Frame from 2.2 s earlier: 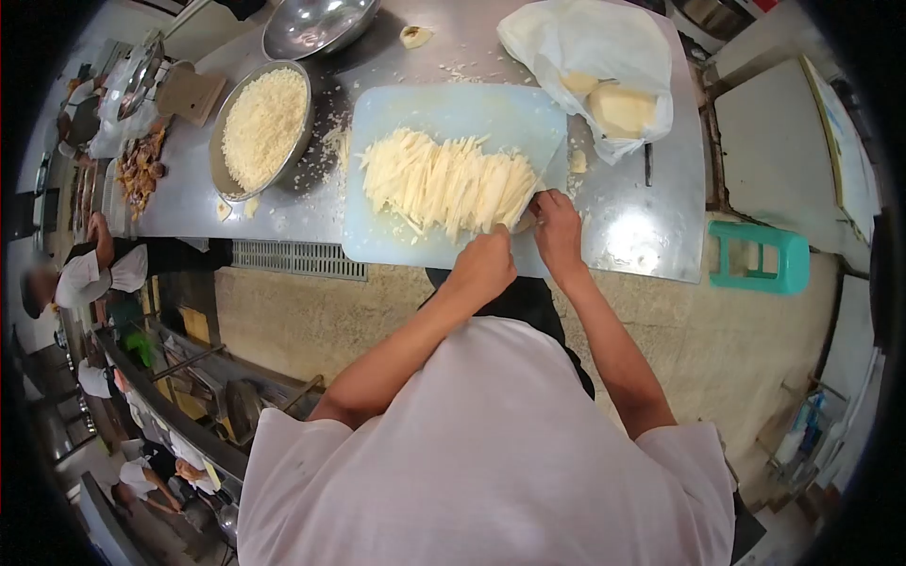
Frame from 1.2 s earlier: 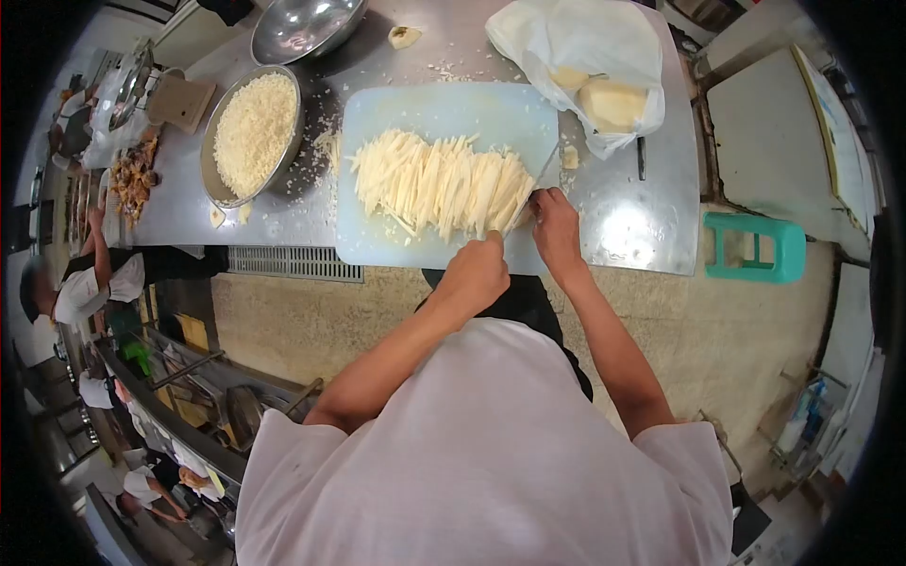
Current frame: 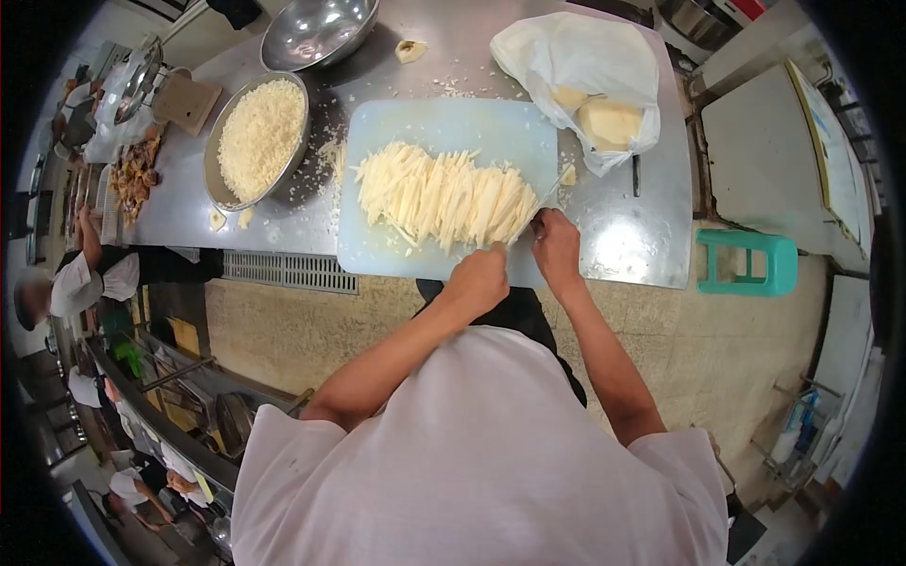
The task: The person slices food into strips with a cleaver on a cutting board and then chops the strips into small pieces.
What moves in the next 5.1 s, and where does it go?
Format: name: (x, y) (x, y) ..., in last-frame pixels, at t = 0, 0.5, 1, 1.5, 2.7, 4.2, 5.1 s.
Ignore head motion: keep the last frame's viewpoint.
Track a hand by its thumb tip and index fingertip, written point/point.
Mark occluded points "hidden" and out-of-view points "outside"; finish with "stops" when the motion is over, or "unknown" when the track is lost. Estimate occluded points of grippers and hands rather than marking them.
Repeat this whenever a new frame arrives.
cleaver with wooden handle: (531, 219) (534, 213) (411, 168) (403, 186) (367, 193) (433, 219) (423, 150)
pile of pale yellow food strips: (449, 198) (449, 198) (449, 198) (434, 195) (401, 188) (464, 183) (455, 177)
left hand: (497, 269)/(491, 263) (496, 265)/(492, 262) (395, 237)/(389, 238) (397, 246)/(403, 249) (364, 232)/(362, 231) (480, 251)/(481, 249) (380, 146)/(387, 143)
right hand: (545, 227)/(539, 218) (545, 227)/(540, 220) (504, 203)/(532, 184) (438, 202)/(500, 170) (376, 194)/(448, 156) (469, 145)/(459, 110) (454, 244)/(458, 202)

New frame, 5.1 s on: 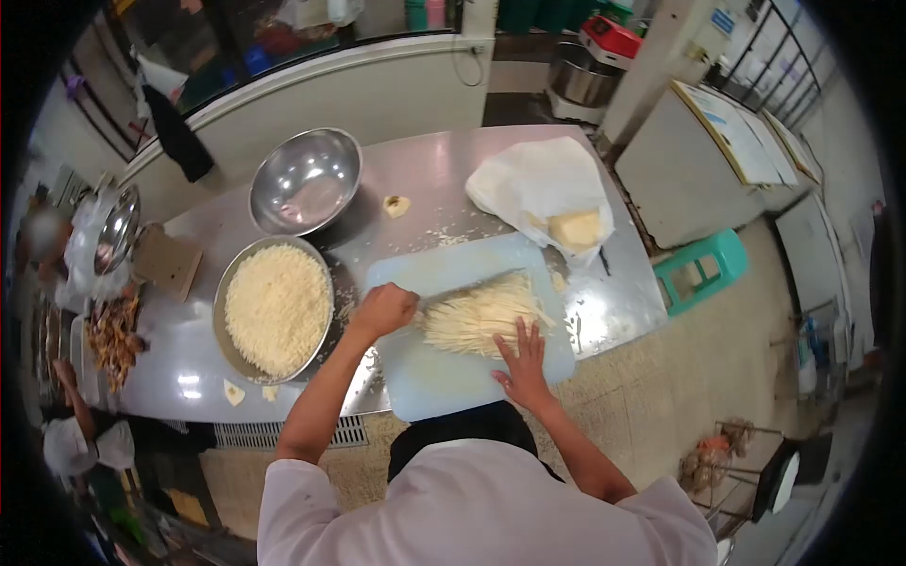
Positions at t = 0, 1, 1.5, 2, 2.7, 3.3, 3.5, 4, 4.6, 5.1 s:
cleaver with wooden handle: (450, 299) (478, 325) (491, 354) (475, 351) (401, 338) (413, 339) (411, 335) (418, 329) (418, 330) (426, 316)
pile of pale yellow food strips: (486, 314) (488, 349) (488, 349) (485, 320) (497, 315) stops
left hand: (412, 303)/(414, 299) (418, 321)/(438, 303) (439, 352)/(451, 339) (434, 359)/(429, 351) (395, 388)/(392, 389) (403, 387)/(401, 389) (408, 384)/(404, 384) (416, 372)/(410, 371) (415, 374)/(410, 372) (427, 361)/(422, 359)
right hand: (496, 369)/(494, 334) (495, 323)/(480, 274) (477, 327)/(469, 308) (524, 283)/(512, 273) (446, 309)/(444, 302) (444, 311)/(440, 301) (445, 311)/(441, 302) (446, 313)/(440, 302) stops

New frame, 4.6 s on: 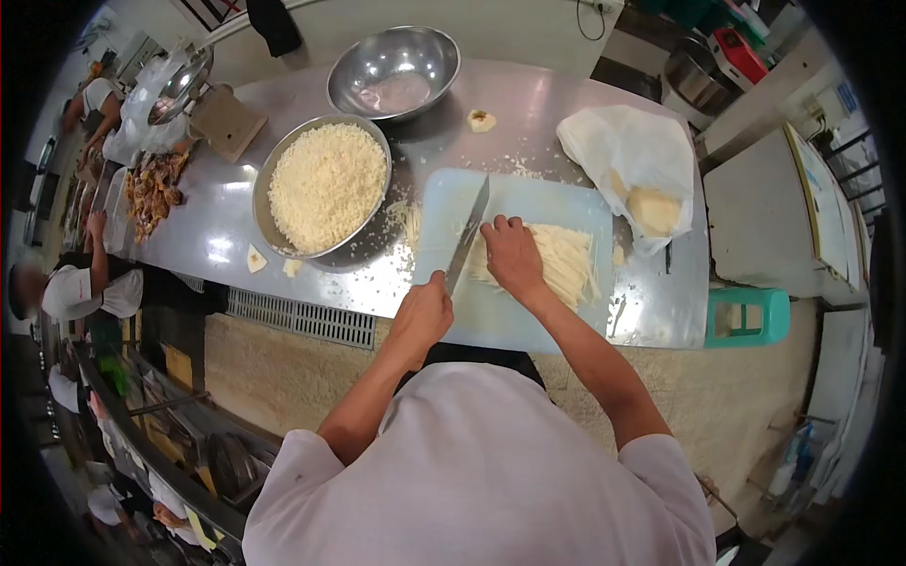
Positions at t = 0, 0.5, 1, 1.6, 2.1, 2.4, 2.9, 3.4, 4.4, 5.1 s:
cleaver with wooden handle: (464, 246) (477, 236) (474, 247) (473, 241) (469, 238) (479, 240) (496, 226) (489, 249) (483, 235) (495, 233)
left hand: (445, 291)/(439, 287) (462, 283)/(457, 278) (463, 291)/(457, 286) (455, 290)/(449, 283) (447, 286)/(443, 273) (450, 292)/(449, 277) (472, 277)/(469, 262) (472, 298)/(467, 290) (462, 281)/(458, 271) (463, 279)/(461, 265)
right hand: (496, 242)/(491, 230) (494, 244)/(489, 230) (495, 242)/(492, 230) (498, 240)/(493, 228) (506, 237)/(506, 231) (506, 241)/(504, 229) (509, 244)/(504, 229) (508, 242)/(504, 228) (520, 228)/(518, 224) (521, 235)/(520, 226)

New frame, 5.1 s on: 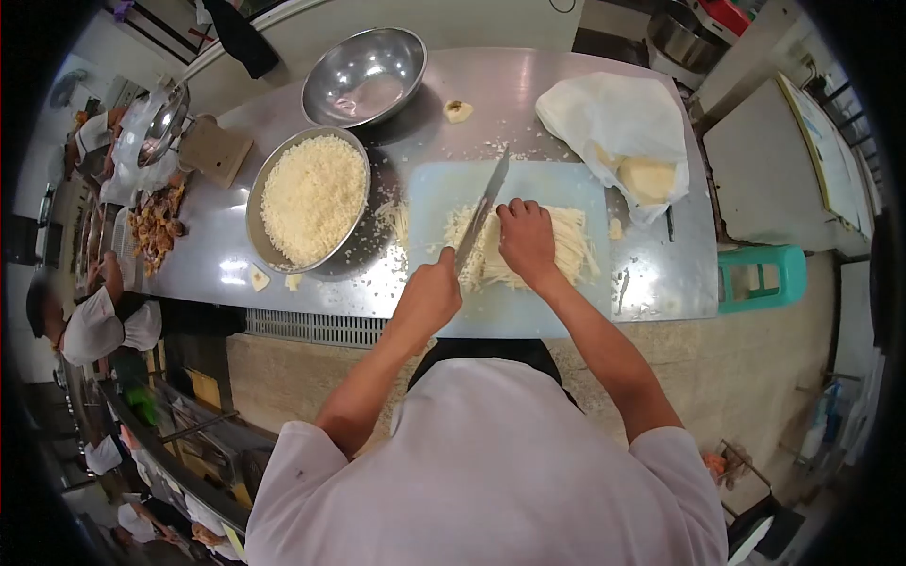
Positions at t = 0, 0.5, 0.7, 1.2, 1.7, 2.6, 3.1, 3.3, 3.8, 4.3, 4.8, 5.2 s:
cleaver with wooden handle: (476, 222) (491, 212) (491, 220) (484, 231) (475, 216) (488, 239) (486, 239) (484, 230) (458, 228) (444, 229) (491, 209) (502, 210)
left hand: (450, 272)/(446, 259) (463, 262)/(462, 249) (468, 274)/(466, 262) (463, 281)/(459, 268) (458, 269)/(453, 260) (488, 297)/(479, 290) (487, 286)/(476, 280) (489, 280)/(480, 274) (455, 286)/(448, 279) (437, 279)/(432, 263) (472, 257)/(469, 247) (475, 261)/(472, 250)
right hand: (507, 220)/(505, 211) (508, 222)/(505, 211) (507, 224)/(506, 214) (507, 222)/(504, 211) (509, 226)/(506, 216) (502, 243)/(498, 233) (505, 242)/(498, 233) (505, 244)/(498, 236) (513, 201)/(510, 196) (521, 211)/(517, 209) (519, 222)/(519, 212) (519, 223)/(519, 211)

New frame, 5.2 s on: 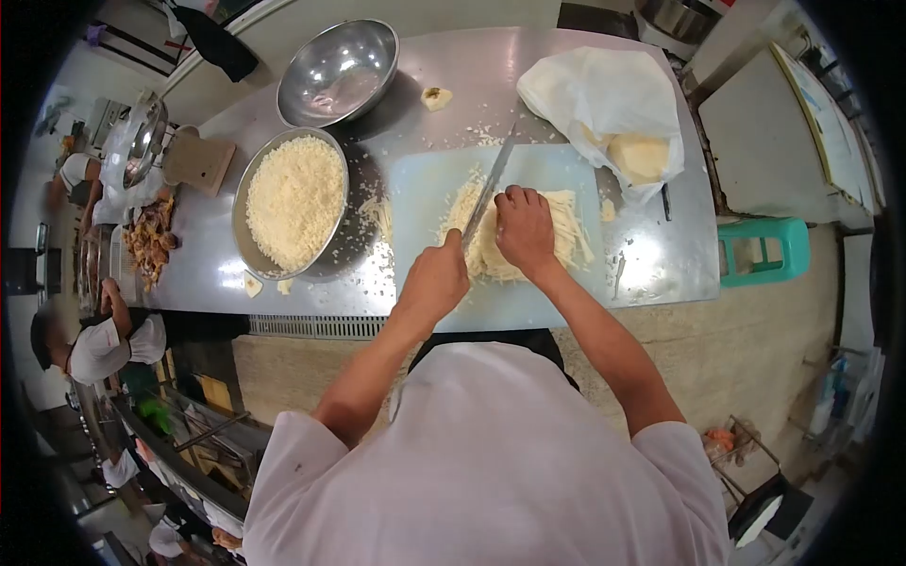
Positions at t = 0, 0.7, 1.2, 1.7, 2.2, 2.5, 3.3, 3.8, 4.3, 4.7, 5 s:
cleaver with wooden handle: (483, 201) (489, 211) (489, 213) (475, 212) (477, 241) (480, 240) (486, 216) (476, 225) (477, 212) (502, 207) (502, 212)
left hand: (458, 256)/(455, 245) (466, 264)/(463, 257) (470, 263)/(463, 258) (465, 263)/(459, 257) (467, 301)/(461, 294) (481, 302)/(474, 298) (492, 272)/(481, 270) (472, 283)/(463, 277) (461, 269)/(456, 258) (477, 256)/(475, 245) (483, 268)/(477, 254)
right hand: (503, 212)/(502, 199) (504, 212)/(503, 200) (504, 214)/(503, 199) (507, 217)/(503, 204) (502, 236)/(496, 226) (502, 237)/(495, 226) (502, 234)/(496, 223) (527, 185)/(525, 178) (522, 204)/(521, 193) stops

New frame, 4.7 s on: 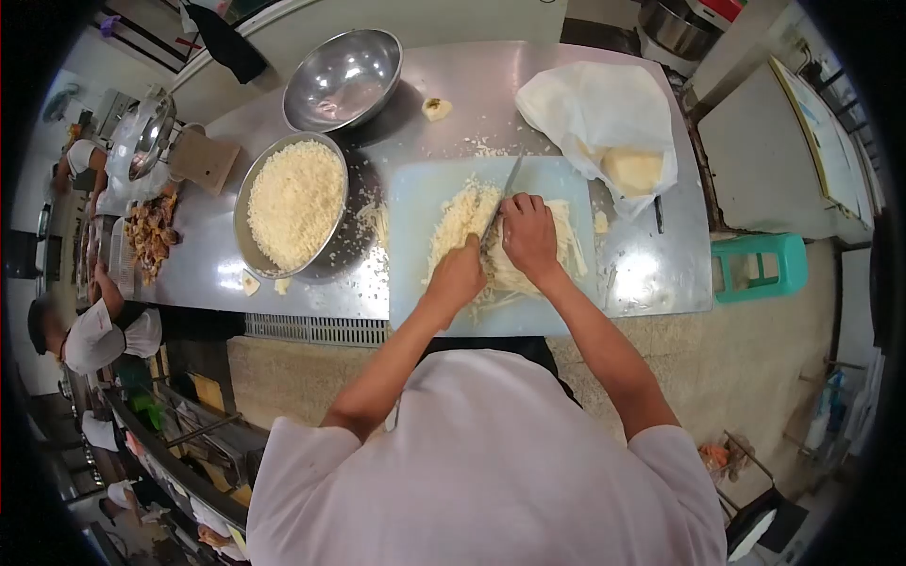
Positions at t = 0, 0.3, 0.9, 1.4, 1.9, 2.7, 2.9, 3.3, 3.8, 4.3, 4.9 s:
cleaver with wooden handle: (495, 215) (495, 220) (492, 230) (494, 215) (460, 221) (490, 247) (491, 234) (493, 244) (490, 227) (454, 230) (407, 230)
left hand: (469, 263)/(467, 252) (474, 274)/(470, 260) (471, 285)/(466, 276) (477, 260)/(469, 247) (445, 274)/(440, 263) (482, 311)/(476, 303) (487, 289)/(479, 282) (491, 304)/(482, 300) (495, 284)/(484, 279) (451, 283)/(443, 279) (397, 281)/(396, 270)
right hand: (509, 216)/(508, 205) (509, 216)/(509, 204) (510, 215)/(510, 202) (511, 216)/(511, 204) (512, 219)/(512, 213) (511, 249)/(502, 238) (509, 249)/(503, 240) (507, 247)/(502, 238) (510, 249)/(502, 238) (510, 283)/(506, 273) (512, 182)/(512, 174)

